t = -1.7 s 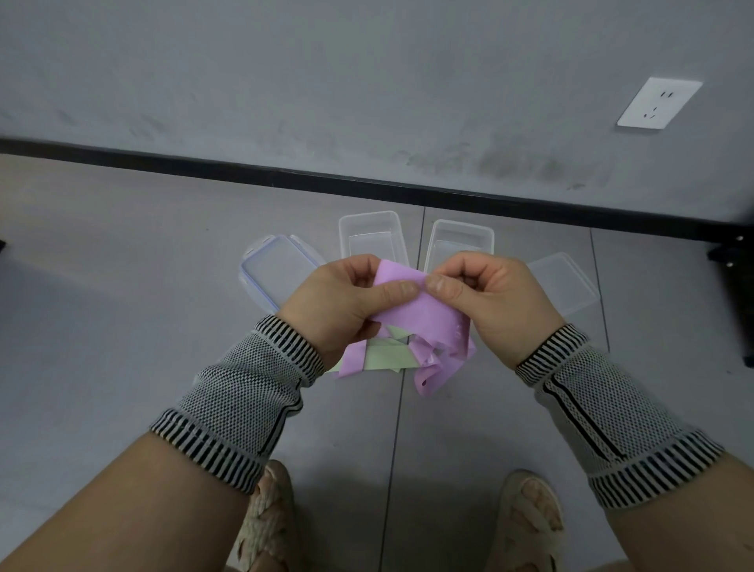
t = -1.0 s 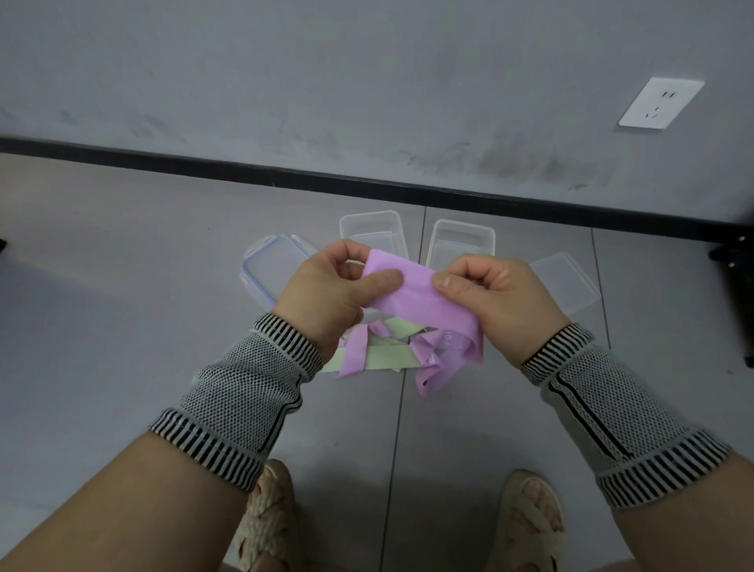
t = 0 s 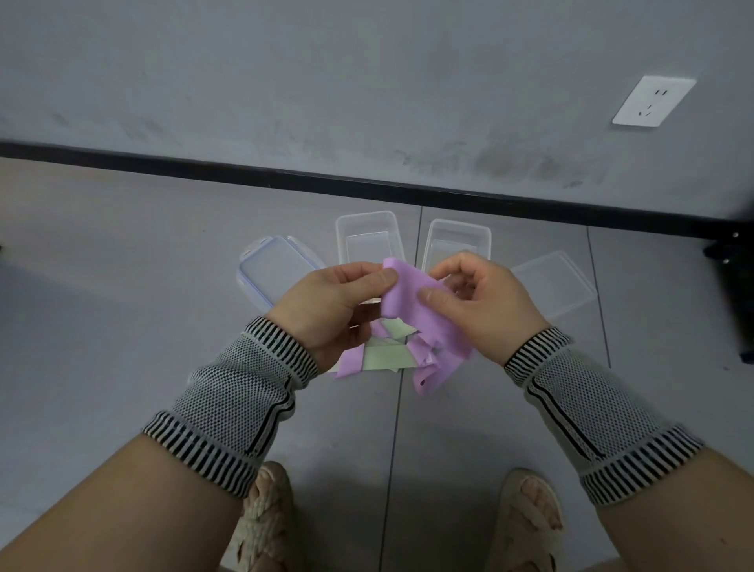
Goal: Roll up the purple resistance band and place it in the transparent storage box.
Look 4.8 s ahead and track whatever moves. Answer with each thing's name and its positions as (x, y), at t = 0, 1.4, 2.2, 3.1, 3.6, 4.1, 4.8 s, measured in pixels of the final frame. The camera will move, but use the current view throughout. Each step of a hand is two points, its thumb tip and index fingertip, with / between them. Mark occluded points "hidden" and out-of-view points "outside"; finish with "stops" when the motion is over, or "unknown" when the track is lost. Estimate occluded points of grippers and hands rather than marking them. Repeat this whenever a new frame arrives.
purple resistance band: (418, 307) (403, 297) (411, 311) (404, 317) (405, 317) (400, 310) (408, 309)
left hand: (396, 276)/(401, 281) (388, 271)/(398, 274) (387, 266)/(398, 278) (403, 299)/(400, 290) (406, 284)/(405, 289) (395, 273)/(406, 280) (407, 300)/(400, 307)
right hand: (417, 292)/(427, 284) (413, 284)/(426, 254) (411, 289)/(420, 293) (409, 285)/(413, 273) (411, 284)/(417, 276) (416, 281)/(417, 277) (421, 276)/(420, 275)

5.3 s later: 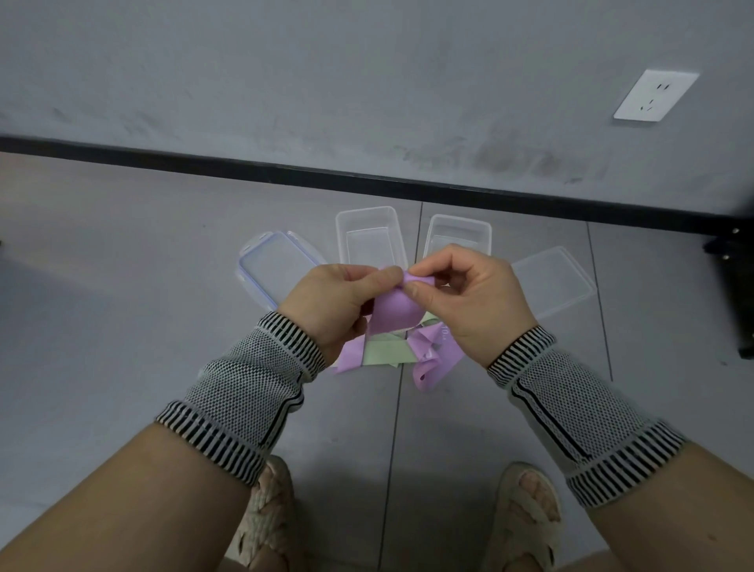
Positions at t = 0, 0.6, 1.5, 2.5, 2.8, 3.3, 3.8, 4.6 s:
purple resistance band: (398, 302) (377, 308) (379, 315) (391, 273) (391, 274) (398, 277) (397, 270) (399, 270)
left hand: (400, 271)/(405, 288) (396, 266)/(393, 282) (387, 330)/(375, 323) (375, 270)/(376, 264) (374, 263)/(380, 259) (406, 272)/(392, 273) (434, 280)/(392, 262) (429, 283)/(410, 263)
right hand: (404, 284)/(409, 274) (403, 288)/(414, 279) (399, 342)/(396, 279) (422, 315)/(419, 245) (419, 310)/(416, 248) (411, 306)/(413, 260) (411, 298)/(411, 251) (411, 292)/(417, 243)

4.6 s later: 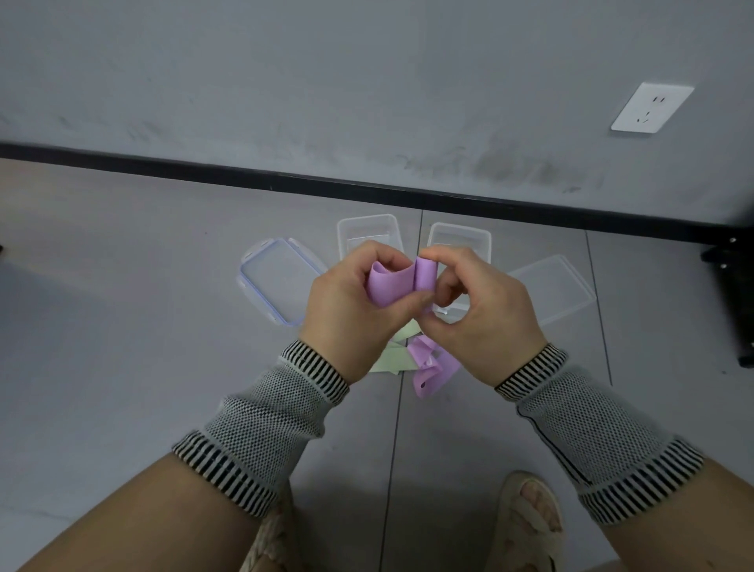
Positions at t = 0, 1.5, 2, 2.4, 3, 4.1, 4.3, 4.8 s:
purple resistance band: (402, 280) (390, 289) (396, 293) (401, 290) (393, 283) (399, 294) (396, 294) (407, 299)
left hand: (431, 292)/(413, 273) (383, 288)/(387, 263) (396, 288)/(393, 261) (443, 303)/(401, 257) (403, 297)/(394, 251) (411, 293)/(402, 264) (398, 291)/(396, 258) (404, 296)/(407, 264)
right hand: (413, 301)/(419, 253) (400, 327)/(410, 262) (410, 321)/(408, 268) (406, 321)/(407, 276) (403, 316)/(405, 255) (396, 319)/(398, 267) (395, 326)/(397, 255) (399, 315)/(399, 267)

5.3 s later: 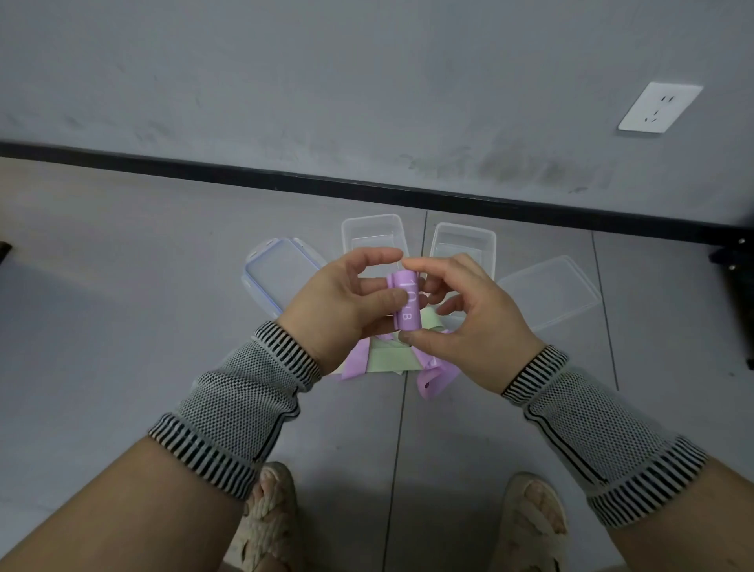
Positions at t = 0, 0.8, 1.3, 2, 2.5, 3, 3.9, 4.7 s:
purple resistance band: (406, 300) (414, 312) (407, 281) (423, 293) (425, 299) (431, 291) (409, 242) (384, 231)
left hand: (406, 294)/(406, 259) (417, 296)/(407, 299) (398, 282)/(398, 273) (408, 295)/(408, 302) (424, 308)/(418, 311) (429, 303)/(431, 306) (401, 246)/(404, 245) (380, 234)/(378, 234)
right hand: (399, 330)/(400, 259) (408, 337)/(401, 291) (421, 292)/(420, 277) (435, 290)/(437, 278) (433, 289)/(429, 260) (410, 307)/(427, 252) (411, 241)/(416, 233) (401, 223)/(409, 217)

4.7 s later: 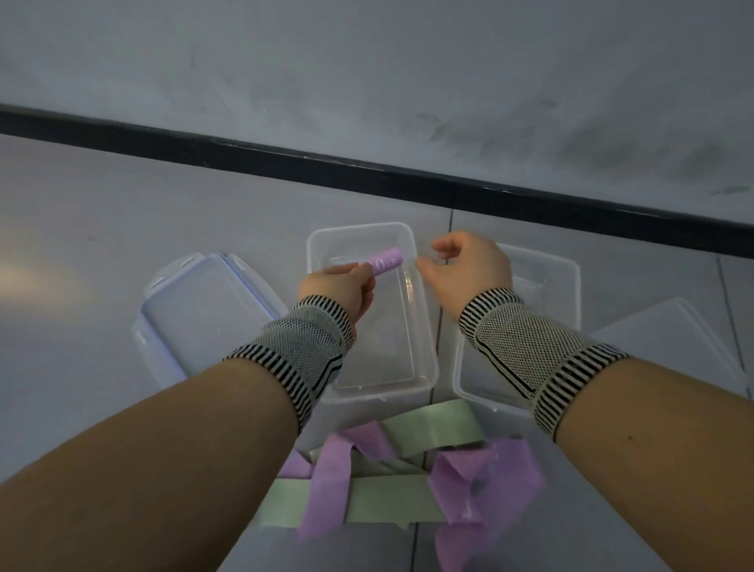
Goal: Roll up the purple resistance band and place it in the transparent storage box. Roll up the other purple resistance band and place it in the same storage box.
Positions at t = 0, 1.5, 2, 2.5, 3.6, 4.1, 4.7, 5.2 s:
purple resistance band: (383, 262) (368, 231) (379, 271) (382, 270) (381, 265) stops
transparent storage box: (375, 316) (361, 292) (366, 320) (368, 328) stops
left hand: (376, 267)/(372, 267) (356, 219)/(352, 228) (370, 270)/(368, 276) (367, 256)/(376, 260) (366, 260)/(360, 259) (372, 263)/(363, 262) stops
right hand: (418, 253)/(431, 239) (404, 232)/(408, 241) (409, 277)/(410, 249) (407, 292)/(408, 263) stops

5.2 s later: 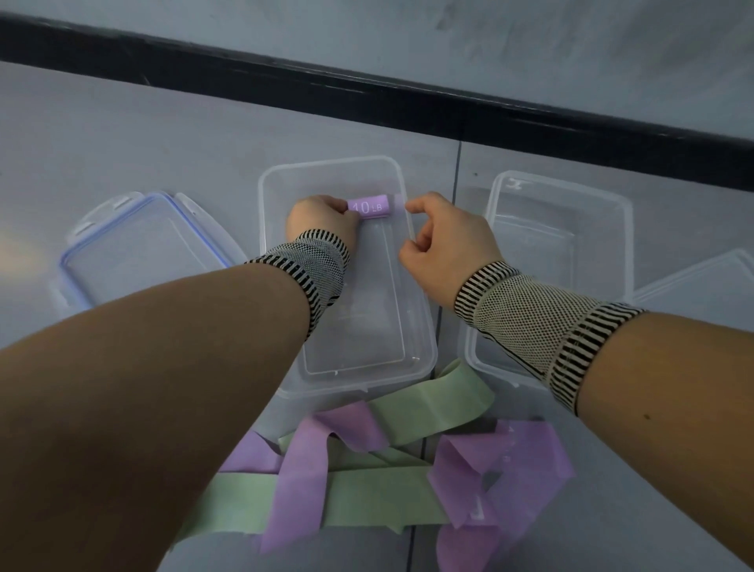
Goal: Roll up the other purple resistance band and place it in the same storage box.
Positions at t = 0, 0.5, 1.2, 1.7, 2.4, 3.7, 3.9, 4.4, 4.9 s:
purple resistance band: (303, 465) (303, 465) (303, 465) (303, 465) (295, 464) (129, 513) (149, 518) (159, 493) (148, 506)
light green resistance band: (345, 496) (345, 496) (345, 496) (345, 496) (345, 496) (280, 555) outside (376, 525) (433, 525)
left hand: (356, 207)/(351, 203) (340, 214)/(336, 202) (381, 395)/(377, 402) (265, 508)/(254, 489) (278, 479)/(286, 463) (18, 539)/outside (65, 537)/(100, 499) outside outside
right hand: (403, 234)/(404, 195) (397, 233)/(411, 189) (439, 403)/(447, 388) (354, 499)/(351, 476) (310, 492)/(316, 445) (242, 511)/(256, 483) (209, 565)/(252, 472) (375, 498)/(397, 492) (449, 529)/(446, 524)

